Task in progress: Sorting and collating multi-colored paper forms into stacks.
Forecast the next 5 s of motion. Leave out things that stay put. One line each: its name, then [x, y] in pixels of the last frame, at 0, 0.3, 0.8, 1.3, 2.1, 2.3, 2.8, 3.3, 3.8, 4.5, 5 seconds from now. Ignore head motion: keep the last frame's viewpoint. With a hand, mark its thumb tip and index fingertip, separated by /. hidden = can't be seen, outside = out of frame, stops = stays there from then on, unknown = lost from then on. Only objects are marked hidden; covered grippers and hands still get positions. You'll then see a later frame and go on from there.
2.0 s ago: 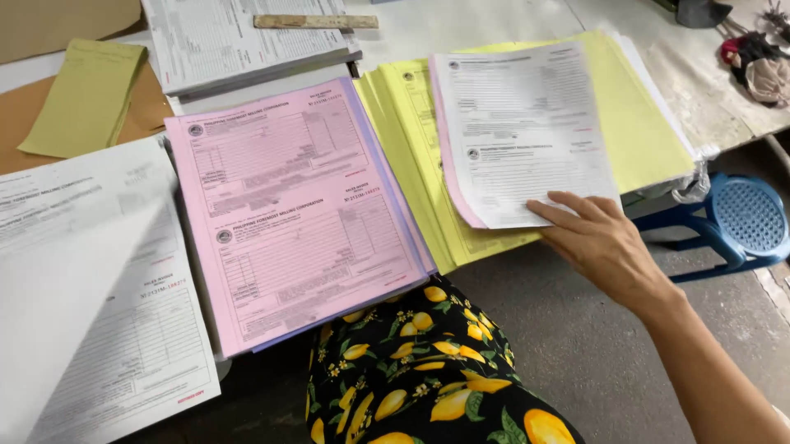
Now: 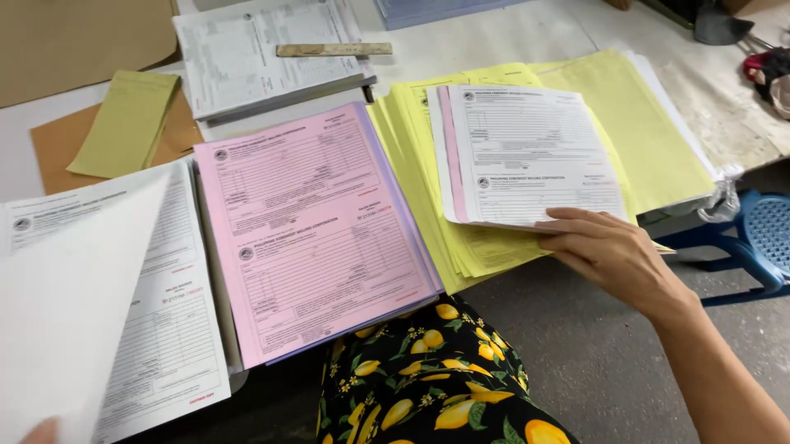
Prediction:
bundle of white, pink and yellow forms: [531, 158] [522, 154] [333, 145] [332, 105] [504, 166] [497, 162] [499, 159] [509, 157] [336, 127] [136, 246] [134, 273]
white printed form: hidden [223, 289] [271, 281] hidden hidden hidden hidden hidden hidden hidden hidden
white printed form: hidden [74, 336] [74, 336] [74, 336] [106, 313] [120, 318] [113, 324] [11, 323] [64, 323] [41, 410] outside
pink printed form: [311, 228] [311, 228] [369, 311] [339, 114] hidden hidden hidden hidden hidden hidden hidden
right hand: [558, 257]/[549, 244] [570, 246]/[570, 243] [369, 282]/[337, 258] [444, 148]/[426, 74] [543, 241]/[543, 233] [529, 236]/[527, 234] [530, 228]/[527, 228] [537, 227]/[536, 227] [341, 209]/[289, 197] [188, 304]/[171, 311] [194, 345]/[185, 343]

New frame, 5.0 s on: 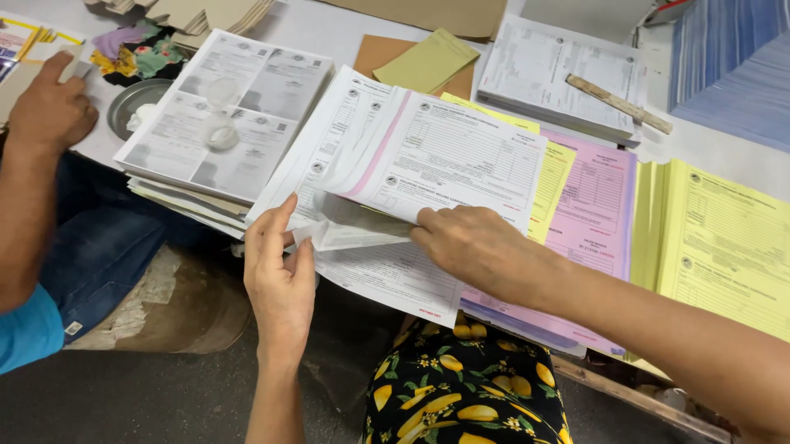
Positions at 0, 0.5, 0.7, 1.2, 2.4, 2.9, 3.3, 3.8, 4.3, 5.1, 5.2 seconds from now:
bundle of white, pink and yellow forms: [444, 166] [517, 128] [601, 219] [583, 232] [755, 287] [680, 187] [566, 187] [768, 267] [712, 284] outside outside
white printed form: [395, 277] [385, 207] [388, 177] [377, 151] [497, 211] [497, 230] hidden hidden hidden hidden hidden
pink printed form: hidden hidden hidden hidden [589, 231] [569, 327] [572, 199] hidden hidden hidden hidden
left hand: [306, 242]/[293, 197] [354, 309]/[380, 270] [328, 252]/[333, 237] [378, 218]/[393, 195] [483, 314]/[500, 291] [481, 311]/[495, 298] [551, 331]/[585, 314] [590, 206]/[585, 211] [703, 162]/[710, 153] [754, 190]/[770, 124] [761, 196]/[778, 144]
right hand: [438, 240]/[431, 235] [616, 213]/[600, 142] [569, 335]/[579, 309] [567, 316]/[582, 317] [750, 394]/[757, 385] [653, 306]/[648, 269] [598, 254]/[601, 218] [768, 390]/[782, 367] [726, 388]/[716, 381] outside outside

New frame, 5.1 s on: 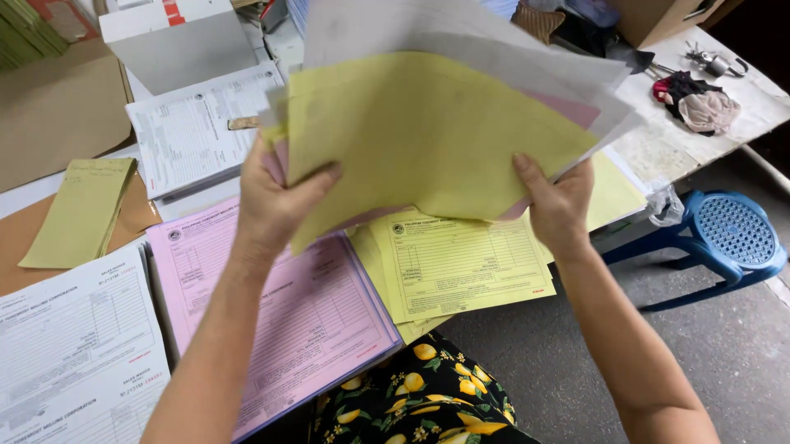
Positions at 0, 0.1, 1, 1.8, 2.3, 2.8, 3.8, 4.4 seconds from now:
bundle of white, pink and yellow forms: [438, 130] [452, 121] [395, 156] [555, 165] stops
bundle of white, pink and yellow forms: hidden hidden hidden hidden hidden [10, 442] [32, 425] outside
left hand: [339, 172]/[302, 115] [348, 174]/[317, 129] [308, 177]/[207, 94] [424, 350]/[426, 309] [423, 334]/[426, 306] [353, 401]/[359, 368] outside outside
right hand: [524, 157]/[548, 117] [531, 155]/[544, 133] [508, 150]/[520, 102] [595, 188]/[652, 176] [453, 182]/[464, 144] [343, 181]/[343, 166] outside outside

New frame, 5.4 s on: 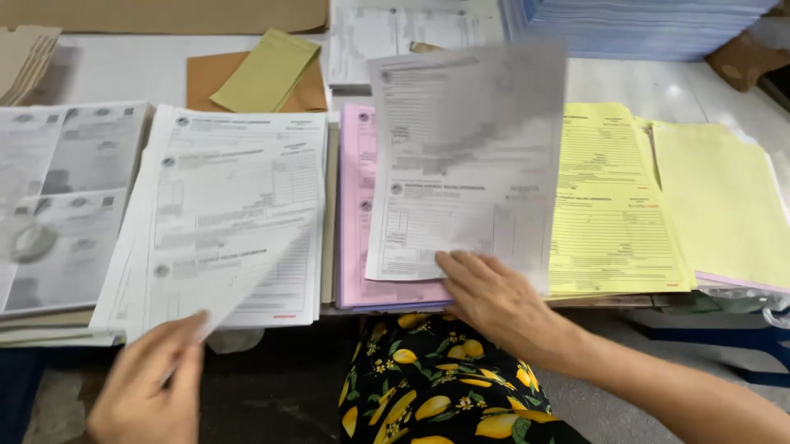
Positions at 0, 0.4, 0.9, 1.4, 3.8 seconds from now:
bundle of white, pink and yellow forms: [467, 166] [459, 200] [644, 108] [615, 202] [642, 248]
white printed form: [228, 234] [251, 169] [382, 207] [399, 196] hidden
pink printed form: hidden hidden [481, 215] [471, 237] hidden
left hand: [196, 344]/[198, 321] [249, 267]/[259, 240] [400, 316]/[404, 300] [398, 291]/[380, 295] unknown
right hand: [448, 311]/[444, 275] [453, 298]/[465, 290] [655, 184]/[677, 151] [620, 310]/[619, 296] [622, 330]/[623, 312]

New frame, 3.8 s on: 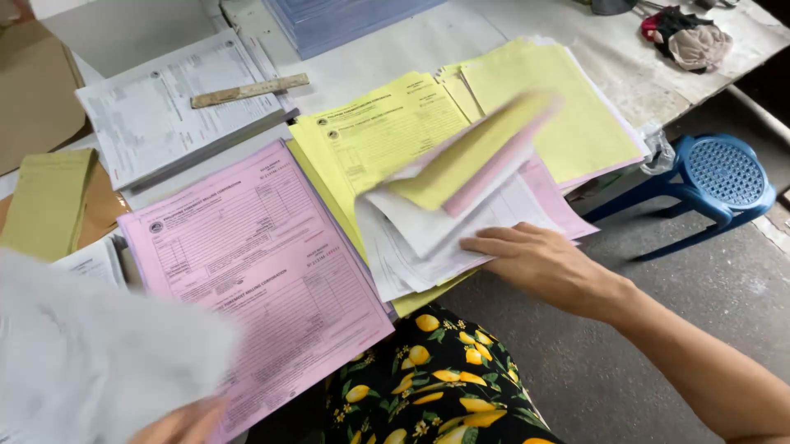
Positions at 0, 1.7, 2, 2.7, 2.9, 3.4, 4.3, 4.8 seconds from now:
bundle of white, pink and yellow forms: [463, 197] [355, 115] [408, 178] [416, 177] [401, 176] [385, 6] [347, 123] [376, 90]
right hand: [494, 273]/[488, 256] [377, 224]/[355, 239] [483, 267]/[483, 252] [473, 265]/[471, 257] [466, 256]/[473, 245] outside [496, 96]/[514, 51] [510, 72]/[500, 55]

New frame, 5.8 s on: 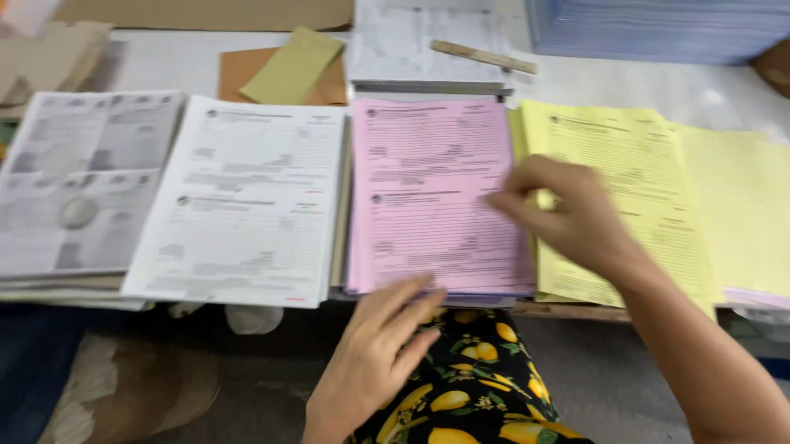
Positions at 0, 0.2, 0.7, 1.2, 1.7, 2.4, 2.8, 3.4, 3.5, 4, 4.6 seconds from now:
bundle of white, pink and yellow forms: [244, 203] [244, 203] [250, 193] [439, 110] [465, 191] [711, 139] [613, 180] [471, 93] [325, 130] [258, 178] [301, 140]
white printed form: hidden hidden hidden [240, 189] [240, 189] [227, 203] [223, 207] [276, 203] [254, 236] [221, 268] [261, 231]
left hand: [436, 335]/[433, 284] [315, 353]/[325, 323] outside [92, 370]/[84, 350] [228, 307]/[225, 284] unknown
right hand: [488, 205]/[503, 207] [306, 245]/[292, 226] [245, 240]/[248, 237] [436, 260]/[435, 233] [460, 286]/[467, 280] [647, 230]/[662, 213] [630, 291]/[632, 275] [429, 195]/[408, 172] [313, 246]/[305, 214] [296, 244]/[284, 245] [348, 181]/[323, 170]

